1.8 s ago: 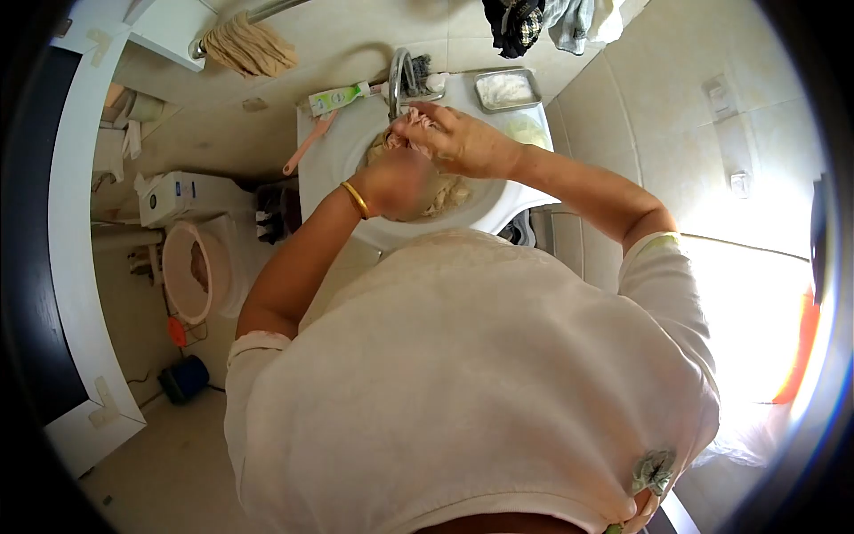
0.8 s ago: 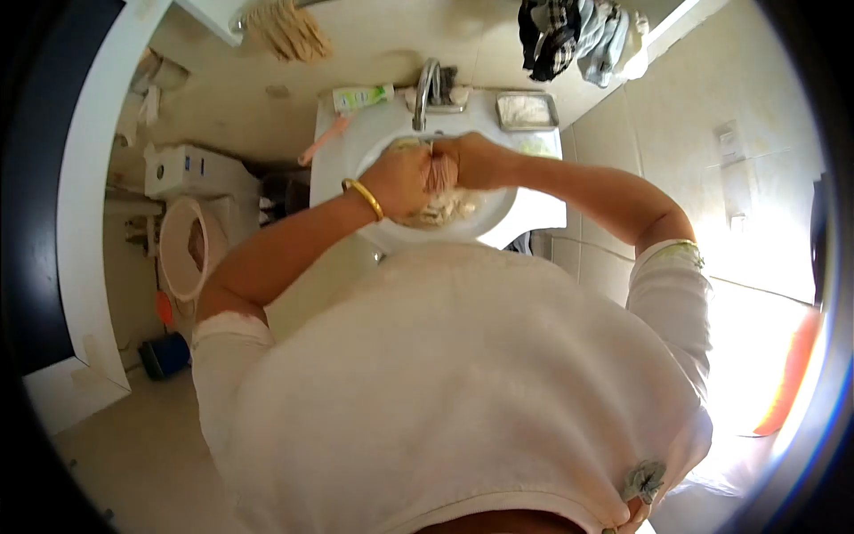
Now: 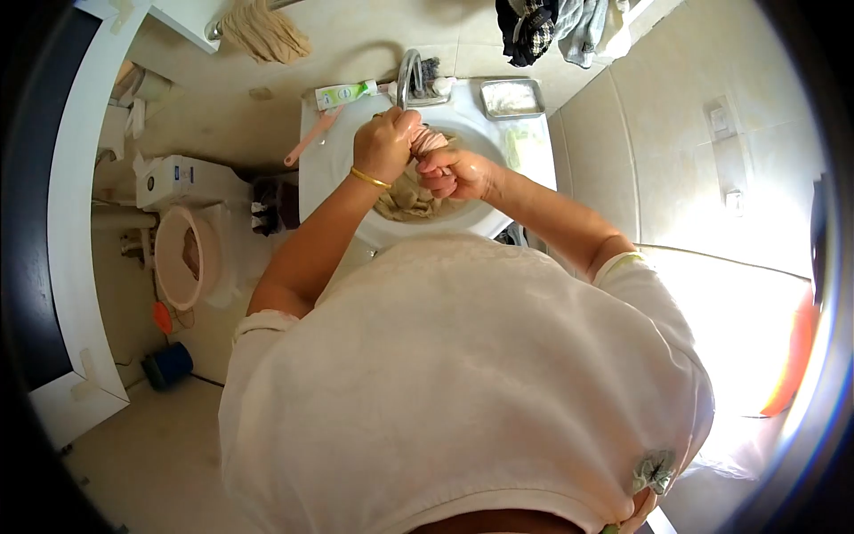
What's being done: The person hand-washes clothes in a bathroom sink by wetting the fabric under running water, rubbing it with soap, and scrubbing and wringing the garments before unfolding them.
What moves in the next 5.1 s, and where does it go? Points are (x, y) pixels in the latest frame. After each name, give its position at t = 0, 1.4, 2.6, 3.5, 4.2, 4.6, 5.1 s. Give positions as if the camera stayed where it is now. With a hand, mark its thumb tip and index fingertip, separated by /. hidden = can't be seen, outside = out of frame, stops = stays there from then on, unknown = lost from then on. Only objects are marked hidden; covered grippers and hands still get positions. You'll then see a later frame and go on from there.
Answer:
pink underwear: (428, 144) (423, 56) (325, 93) (269, 101) (275, 57) (272, 148) (303, 55)
left hand: (409, 133)/(410, 120) (289, 129)/(300, 134) (225, 131)/(227, 128) (148, 141)/(185, 79) (184, 111)/(147, 50) (190, 70)/outside (223, 93)/(180, 64)
right hand: (424, 169)/(422, 164) outside outside (355, 18)/outside outside (323, 102)/(323, 72) outside

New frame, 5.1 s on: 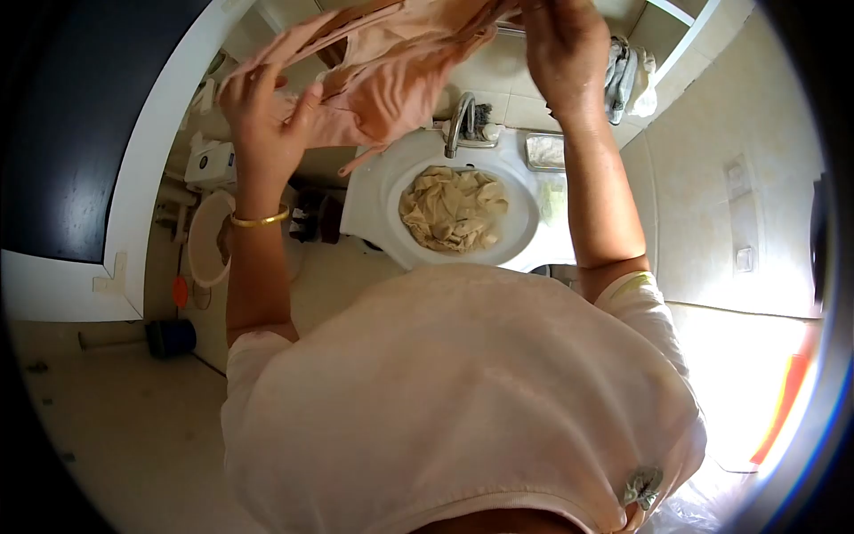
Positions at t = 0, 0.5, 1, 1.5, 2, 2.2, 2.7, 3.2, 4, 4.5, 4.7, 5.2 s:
pink underwear: (387, 73) (341, 143) (344, 113) (357, 119) (365, 127) (410, 134) (407, 62) (460, 57) (457, 58) (472, 63) (467, 79) hidden
left hand: (316, 87)/(288, 53) (332, 132)/(334, 85) (308, 99)/(311, 53) (285, 127)/(270, 105) (278, 151)/(269, 152) (281, 166)/(269, 163) (297, 76)/(277, 52) (388, 15)/outside (409, 27)/(413, 10) (437, 30)/(432, 14) (440, 27)/(435, 13) (406, 150)/(403, 144)
right hand: (501, 9)/outside (402, 126)/(390, 103) (370, 125)/(377, 104) (474, 89)/(470, 70) (520, 20)/(510, 18) (532, 13)/(521, 9) (585, 1)/outside (530, 14)/outside (483, 33)/(472, 15) (486, 23)/(487, 11) (487, 36)/(484, 17) (486, 224)/(492, 191)

